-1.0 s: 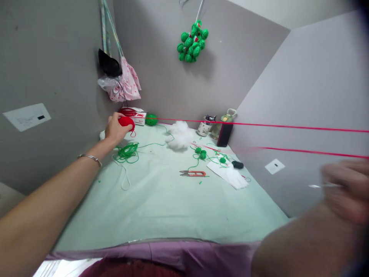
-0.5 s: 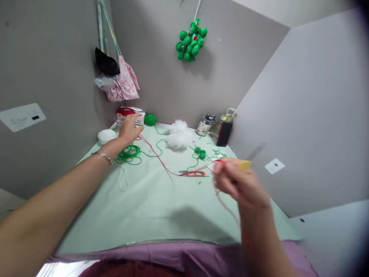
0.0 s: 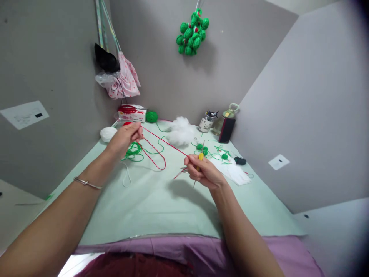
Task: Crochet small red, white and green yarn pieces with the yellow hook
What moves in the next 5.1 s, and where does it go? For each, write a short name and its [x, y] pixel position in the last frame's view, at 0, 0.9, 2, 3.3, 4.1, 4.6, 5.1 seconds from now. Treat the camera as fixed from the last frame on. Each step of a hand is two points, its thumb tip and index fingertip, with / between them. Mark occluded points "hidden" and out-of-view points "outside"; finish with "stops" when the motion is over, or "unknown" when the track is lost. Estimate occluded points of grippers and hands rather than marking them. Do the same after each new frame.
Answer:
yellow crochet hook: [201, 158] [191, 161] [184, 166] [190, 161] [185, 164] stops
red yarn crochet piece: [186, 155] [176, 160] [172, 166] [174, 162] [170, 166] stops
left hand: [142, 123]/[140, 136] [174, 158]/[172, 171] [161, 149]/[160, 152] [159, 151]/[157, 150] [169, 132]/[164, 127] [188, 140]/[189, 137] [171, 165]/[170, 165]
right hand: [189, 155]/[186, 165] [178, 158]/[178, 168] [168, 171]/[171, 173] [174, 162]/[178, 167] [170, 167]/[173, 170] [170, 169]/[171, 172] [170, 166]/[171, 167]

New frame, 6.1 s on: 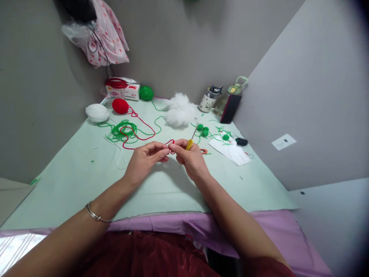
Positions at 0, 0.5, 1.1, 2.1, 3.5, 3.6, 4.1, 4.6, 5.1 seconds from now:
yellow crochet hook: [190, 145] [193, 139] [206, 179] [209, 159] [211, 186] [211, 184] [211, 187] [217, 181] [212, 168]
red yarn crochet piece: [171, 145] [171, 152] [170, 158] [174, 171] [177, 172] [177, 171] [175, 170] [173, 168] [174, 171]
left hand: [172, 150]/[170, 151] [174, 152]/[172, 156] [171, 157]/[167, 159] [174, 168]/[171, 175] [179, 171]/[184, 162] [179, 170]/[183, 159] [178, 169]/[179, 154] [176, 170]/[180, 160] [175, 168]/[179, 157]
right hand: [169, 144]/[172, 148] [181, 136]/[175, 143] [184, 169]/[180, 169] [195, 155]/[189, 166] [186, 177]/[182, 176] [187, 176]/[184, 175] [190, 176]/[183, 171] [194, 171]/[188, 169] [197, 167]/[186, 168]

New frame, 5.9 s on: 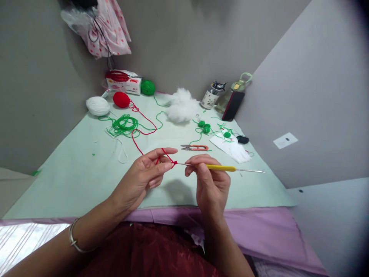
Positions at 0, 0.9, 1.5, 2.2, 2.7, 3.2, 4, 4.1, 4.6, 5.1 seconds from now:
yellow crochet hook: [219, 168] [213, 182] [189, 205] [213, 170] [198, 197] [213, 185] [213, 185] [210, 185] [215, 184] [215, 187]
red yarn crochet piece: [175, 163] [180, 171] [177, 167] [178, 167] [175, 166] [176, 165] stops
left hand: [177, 163]/[178, 153] [182, 172]/[183, 153] [180, 167]/[182, 154] [183, 170]/[183, 157] [180, 167]/[181, 153] [178, 166]/[179, 154] [179, 163]/[180, 156] [178, 164]/[179, 158] [178, 163]/[177, 151] [177, 164]/[175, 161]
right hand: [198, 164]/[192, 163] [187, 170]/[183, 165] [179, 179]/[172, 172] [193, 164]/[186, 165] [180, 175]/[173, 170] [191, 172]/[184, 169] [190, 173]/[184, 169] [188, 173]/[183, 169] [191, 173]/[186, 169] [195, 175]/[187, 171]

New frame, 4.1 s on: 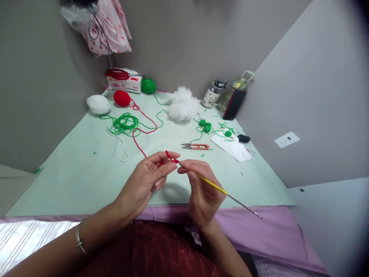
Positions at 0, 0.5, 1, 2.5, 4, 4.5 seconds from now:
yellow crochet hook: [211, 184] [216, 183] [216, 186] [190, 203] [221, 167] [216, 177]
red yarn crochet piece: [175, 161] [175, 163] [175, 162] [176, 166] [189, 164] [181, 164]
left hand: [179, 162]/[180, 157] [179, 161]/[178, 149] [178, 163]/[176, 160] [179, 166]/[176, 147] [182, 182]/[186, 159] [182, 163]/[185, 152]
right hand: [189, 172]/[184, 167] [192, 171]/[187, 168] [196, 173]/[188, 169] [179, 178]/[168, 173] [205, 161]/[198, 162] [195, 168]/[188, 168]

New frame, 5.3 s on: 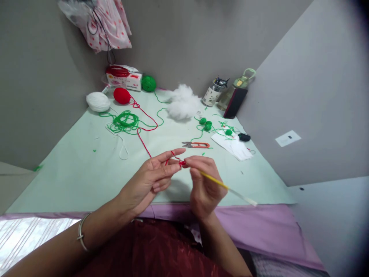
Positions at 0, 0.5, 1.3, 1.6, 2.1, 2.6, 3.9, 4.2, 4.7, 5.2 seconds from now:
yellow crochet hook: [213, 180] [217, 163] [211, 184] [221, 169] [225, 169] [209, 186] [223, 165] [222, 166] [216, 162] [214, 163]
left hand: [183, 165]/[186, 152] [178, 162]/[181, 150] [183, 167]/[183, 150] [176, 162]/[178, 147] [179, 163]/[180, 150] [180, 163]/[183, 152] [182, 164]/[181, 150] stops
right hand: [192, 168]/[187, 162] [204, 159]/[196, 161] [187, 167]/[184, 161] [200, 164]/[190, 161] [203, 164]/[192, 164] [187, 170]/[183, 163] [206, 162]/[198, 164] [204, 163]/[196, 166] [205, 159]/[197, 163] [203, 160]/[195, 163]

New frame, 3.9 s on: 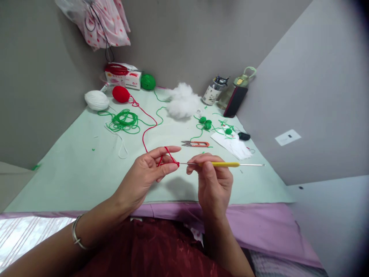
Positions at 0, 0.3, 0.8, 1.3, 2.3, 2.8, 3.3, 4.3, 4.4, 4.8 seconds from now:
yellow crochet hook: [223, 164] [222, 165] [215, 161] [214, 162] [213, 160] [212, 163] [202, 188] [210, 169] [210, 162] [219, 169]
right hand: [205, 161]/[198, 163] [204, 162]/[195, 165] [205, 158]/[196, 162] [203, 159]/[195, 162] [203, 157]/[198, 159] [201, 159]/[193, 161] [182, 169]/[180, 164] [192, 163]/[187, 162] [198, 158]/[191, 159] [200, 165]/[189, 163]

